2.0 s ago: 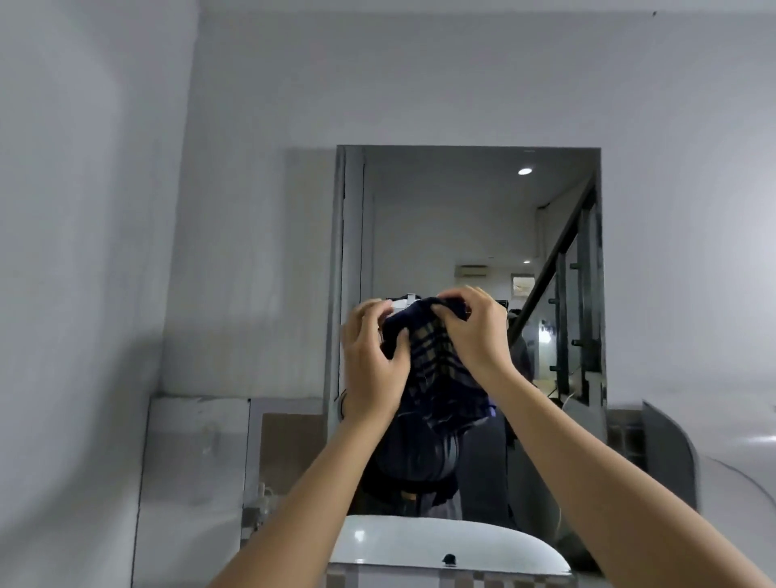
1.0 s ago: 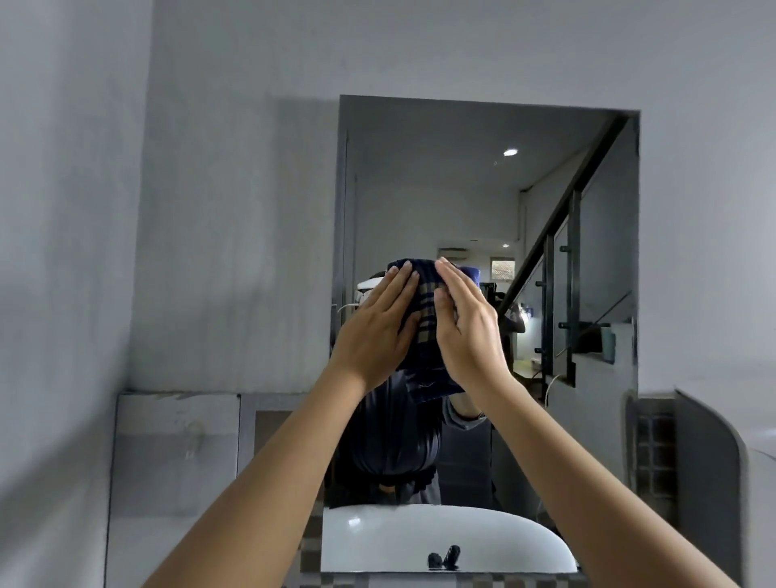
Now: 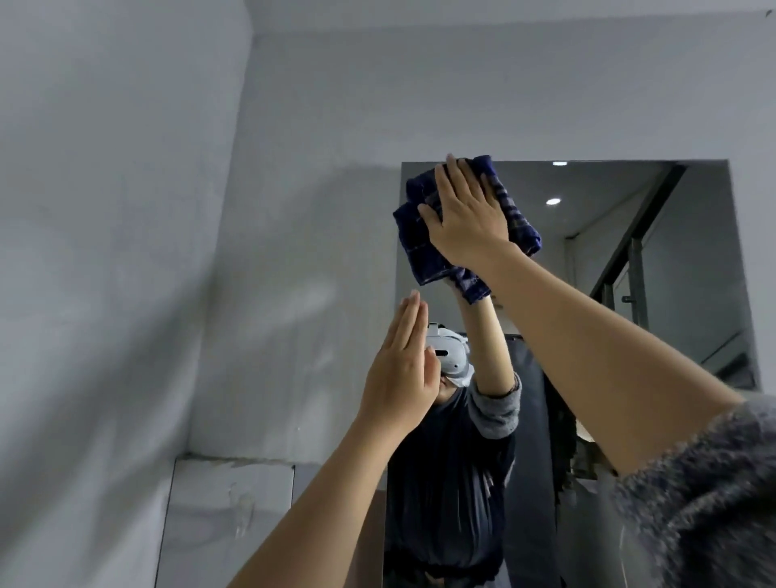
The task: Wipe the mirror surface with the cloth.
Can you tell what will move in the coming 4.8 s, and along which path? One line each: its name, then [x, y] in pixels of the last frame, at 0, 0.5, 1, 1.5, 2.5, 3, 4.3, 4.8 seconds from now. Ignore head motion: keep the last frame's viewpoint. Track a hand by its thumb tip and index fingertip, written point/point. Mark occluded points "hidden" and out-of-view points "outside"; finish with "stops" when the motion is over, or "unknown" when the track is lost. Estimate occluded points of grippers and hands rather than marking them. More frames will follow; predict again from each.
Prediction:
navy plaid cloth: [463, 225] [541, 232] [667, 287] [524, 308] [704, 399] [643, 445] [684, 497] [644, 563]
left hand: [430, 344]/[422, 302] [432, 342]/[421, 298] [437, 350]/[422, 307] [427, 428]/[404, 378] [421, 436]/[394, 394] [435, 468]/[403, 411] [426, 524]/[387, 463] [410, 472]/[391, 421]
right hand: [424, 199]/[442, 158] [510, 203]/[526, 162] [662, 251]/[711, 228] [499, 273]/[539, 239] [666, 369]/[685, 320] [627, 405]/[682, 387] [637, 475]/[645, 419] [644, 523]/[699, 510]

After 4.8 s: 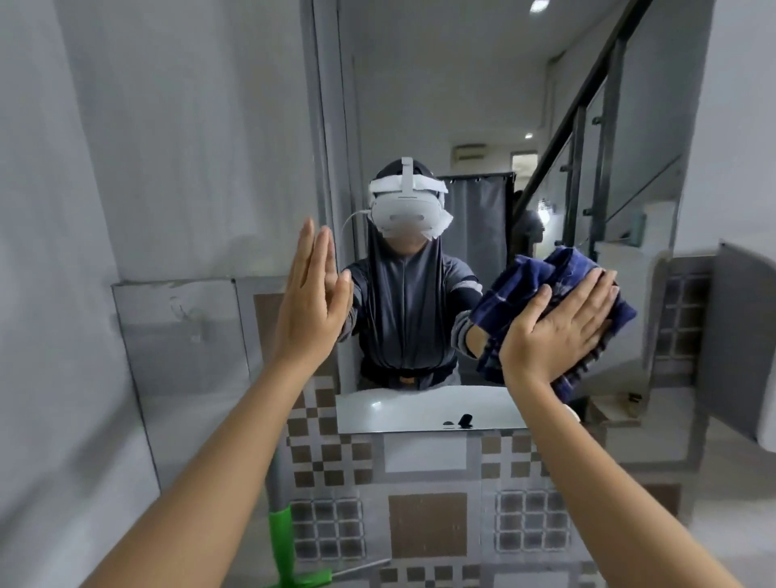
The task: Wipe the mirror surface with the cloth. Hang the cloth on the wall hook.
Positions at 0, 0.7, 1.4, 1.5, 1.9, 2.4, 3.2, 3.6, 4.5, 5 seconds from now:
navy plaid cloth: [549, 318] [417, 363] [582, 395] [564, 400] [398, 400] [389, 413] [392, 415] [371, 441] outside outside
left hand: [345, 269]/[323, 226] [344, 266]/[323, 223] [347, 275]/[328, 236] [347, 274]/[327, 236] [343, 293]/[325, 248] [332, 374]/[321, 342] [337, 405]/[336, 399] [351, 398]/[352, 388] outside outside
right hand: [554, 286]/[604, 271] [385, 380]/[368, 339] [598, 375]/[636, 376] [584, 378]/[618, 384] [373, 386]/[401, 346] [355, 419]/[356, 376] [360, 423]/[360, 378] [379, 434]/[387, 385] [385, 578]/[382, 558] outside

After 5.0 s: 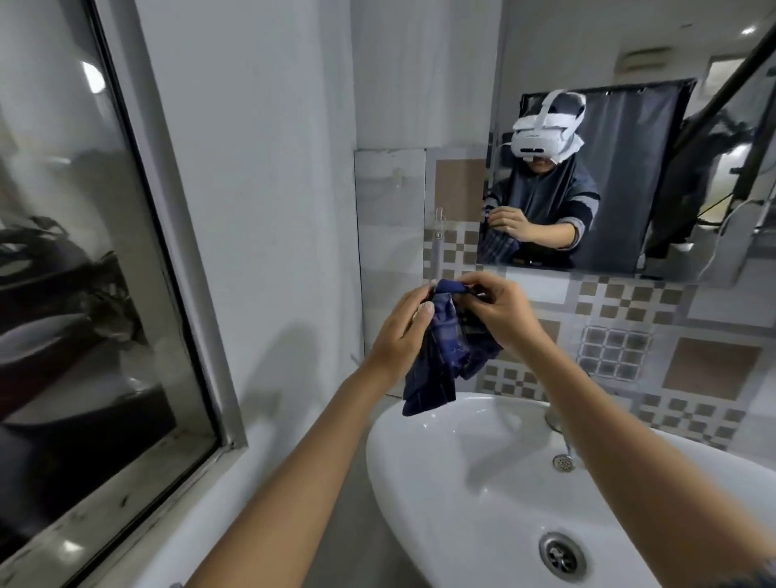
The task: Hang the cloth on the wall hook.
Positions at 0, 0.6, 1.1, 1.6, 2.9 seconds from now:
navy plaid cloth: [446, 342] [424, 305] [405, 201] [397, 194] [392, 201]
left hand: [432, 304]/[439, 285] [399, 270]/[406, 265] [379, 160]/[384, 154] [374, 161]/[382, 155] [388, 176]/[388, 161]
right hand: [459, 295]/[450, 287] [438, 257]/[435, 248] [416, 159]/[418, 159] [418, 160]/[411, 166] [399, 174]/[404, 162]

